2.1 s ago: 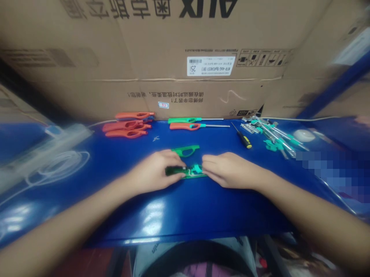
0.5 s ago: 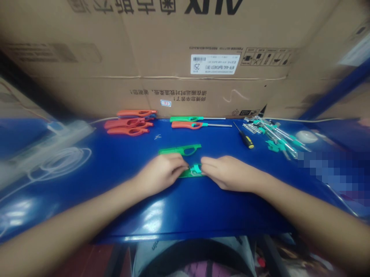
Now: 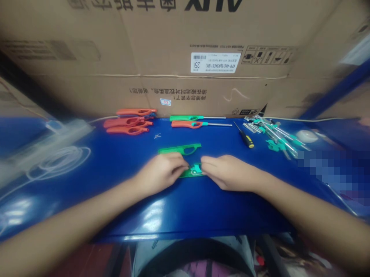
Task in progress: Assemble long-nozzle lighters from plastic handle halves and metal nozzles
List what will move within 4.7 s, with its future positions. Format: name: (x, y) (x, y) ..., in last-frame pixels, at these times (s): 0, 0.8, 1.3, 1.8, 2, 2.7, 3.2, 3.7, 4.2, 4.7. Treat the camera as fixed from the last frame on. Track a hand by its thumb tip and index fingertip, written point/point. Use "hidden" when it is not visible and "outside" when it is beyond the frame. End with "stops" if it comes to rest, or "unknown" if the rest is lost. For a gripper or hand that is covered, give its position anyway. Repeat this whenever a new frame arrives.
small clear gas tank: hidden hidden hidden hidden hidden (204, 138) (186, 153) (185, 169) stops
left hand: (186, 168)/(190, 170) (188, 180)/(188, 175) (189, 177)/(192, 171) (189, 174)/(193, 167) (188, 174)/(199, 167) (195, 165)/(199, 157) (191, 160)/(189, 161) (192, 174)/(192, 173) stops
right hand: (206, 173)/(208, 175) (209, 175)/(209, 179) (204, 173)/(209, 171) (221, 138)/(224, 142) (248, 129)/(245, 126) (213, 144)/(215, 144) (198, 178)/(196, 173) (199, 172)/(203, 170) (196, 173)/(199, 172) (195, 171)/(199, 173)

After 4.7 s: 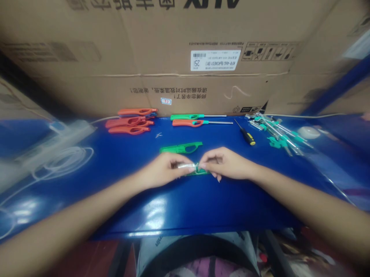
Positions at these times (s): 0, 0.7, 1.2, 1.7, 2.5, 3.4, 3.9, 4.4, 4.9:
left hand: (195, 171)/(197, 170) (195, 171)/(197, 170) (195, 172)/(197, 171) (195, 173)/(197, 172) (197, 170)/(199, 169) (197, 168)/(200, 169) (197, 168)/(198, 173) (195, 169)/(195, 164) (187, 175)/(188, 171)
right hand: (197, 168)/(200, 170) (197, 170)/(200, 172) (197, 170)/(200, 172) (197, 170)/(200, 172) (196, 167)/(200, 169) (196, 164)/(200, 167) (196, 164)/(200, 167) (202, 165)/(200, 166) (210, 173)/(204, 168)

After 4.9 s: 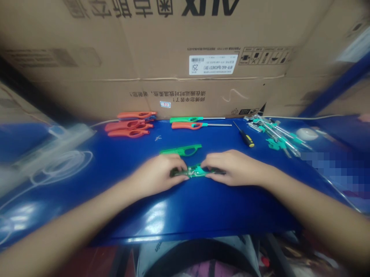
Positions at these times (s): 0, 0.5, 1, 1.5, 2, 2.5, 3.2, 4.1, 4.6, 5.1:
green plastic handle half: (181, 151) (181, 151) (181, 151) (181, 151) (181, 151) (181, 151) (183, 151) (195, 164) stops
left hand: (187, 178)/(187, 174) (185, 175)/(188, 174) (184, 175)/(183, 175) (184, 174)/(183, 175) (182, 175)/(183, 175) (180, 175)/(180, 175) (166, 158)/(175, 150) (188, 173)/(193, 163) (184, 175)/(190, 166) (183, 175)/(188, 167)
right hand: (209, 176)/(203, 171) (209, 173)/(209, 175) (210, 192)/(190, 172) (204, 192)/(190, 172) (207, 184)/(191, 170) (209, 173)/(202, 173) (211, 155)/(202, 153) (206, 173)/(205, 162) (205, 174)/(204, 164) (204, 173)/(201, 162)

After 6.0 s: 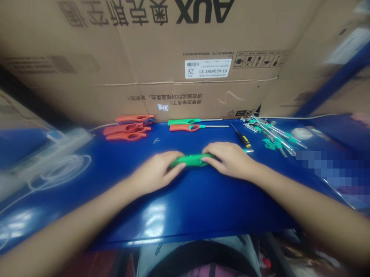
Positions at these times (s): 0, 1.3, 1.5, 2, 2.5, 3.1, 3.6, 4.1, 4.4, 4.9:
green lighter body with metal nozzle: (194, 162) (195, 161) (194, 160) (188, 149) (190, 163) (192, 163) (203, 156) (199, 155) (201, 160) (195, 168)
green plastic handle half: (191, 160) (192, 160) (190, 159) (181, 149) (186, 162) (189, 163) (199, 157) (193, 156) (195, 161) (191, 167)
black and yellow screwdriver: (243, 138) (243, 138) (243, 138) (243, 138) (243, 138) (243, 138) (243, 138) (243, 138) (248, 122) (177, 152)
left hand: (186, 168)/(187, 162) (185, 170)/(186, 162) (183, 167)/(184, 161) (175, 158)/(175, 152) (186, 168)/(180, 175) (185, 172)/(186, 166) (189, 166)/(189, 156) (183, 167)/(185, 157) (183, 170)/(187, 160) (185, 175)/(191, 164)
right hand: (203, 160)/(204, 157) (204, 161)/(205, 160) (204, 162)/(201, 154) (218, 142)/(216, 141) (204, 164)/(202, 161) (204, 164)/(202, 164) (219, 152)/(218, 150) (239, 137)/(240, 134) (240, 123)/(238, 120) (182, 148)/(180, 149)

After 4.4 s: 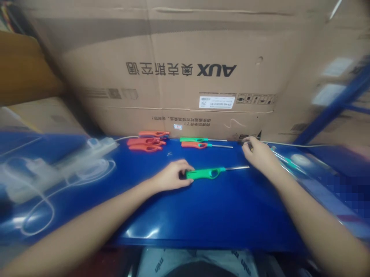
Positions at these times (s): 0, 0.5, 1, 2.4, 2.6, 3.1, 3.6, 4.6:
green lighter body with metal nozzle: (208, 174) (202, 180) (208, 180) (215, 183) stops
green plastic handle half: (203, 174) (200, 179) (205, 180) (212, 183) stops
black and yellow screwdriver: (249, 145) (190, 164) (191, 153) (216, 161) (217, 160) stops
left hand: (192, 181)/(196, 173) (194, 186)/(199, 176) (196, 189)/(199, 178) (201, 184)/(202, 185) (201, 184)/(200, 185) (201, 185)/(200, 186) (201, 185)/(200, 187) (202, 187)/(203, 189)
right hand: (243, 145)/(241, 142) (193, 161)/(190, 163) (199, 149)/(197, 154) (222, 145)/(219, 155) (223, 144)/(220, 154) (225, 143)/(220, 154) stops

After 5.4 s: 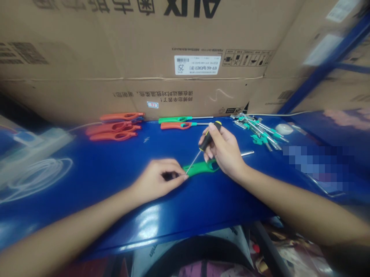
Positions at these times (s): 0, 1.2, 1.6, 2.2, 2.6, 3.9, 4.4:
green lighter body with metal nozzle: (202, 168) (198, 169) (196, 169) (194, 170) (194, 170) (199, 169) (201, 168)
green plastic handle half: (199, 168) (195, 169) (193, 169) (192, 170) (192, 170) (196, 169) (198, 168)
black and yellow screwdriver: (206, 142) (203, 142) (199, 155) (198, 161) (199, 160) (196, 147) (197, 150)
left hand: (187, 178)/(188, 180) (187, 179)/(191, 163) (187, 179)/(191, 167) stops
right hand: (210, 122)/(206, 133) (196, 157)/(206, 123) (194, 166)/(203, 147) (196, 170)/(201, 154) (195, 170)/(201, 152) (196, 155)/(192, 127) (207, 148)/(193, 134)

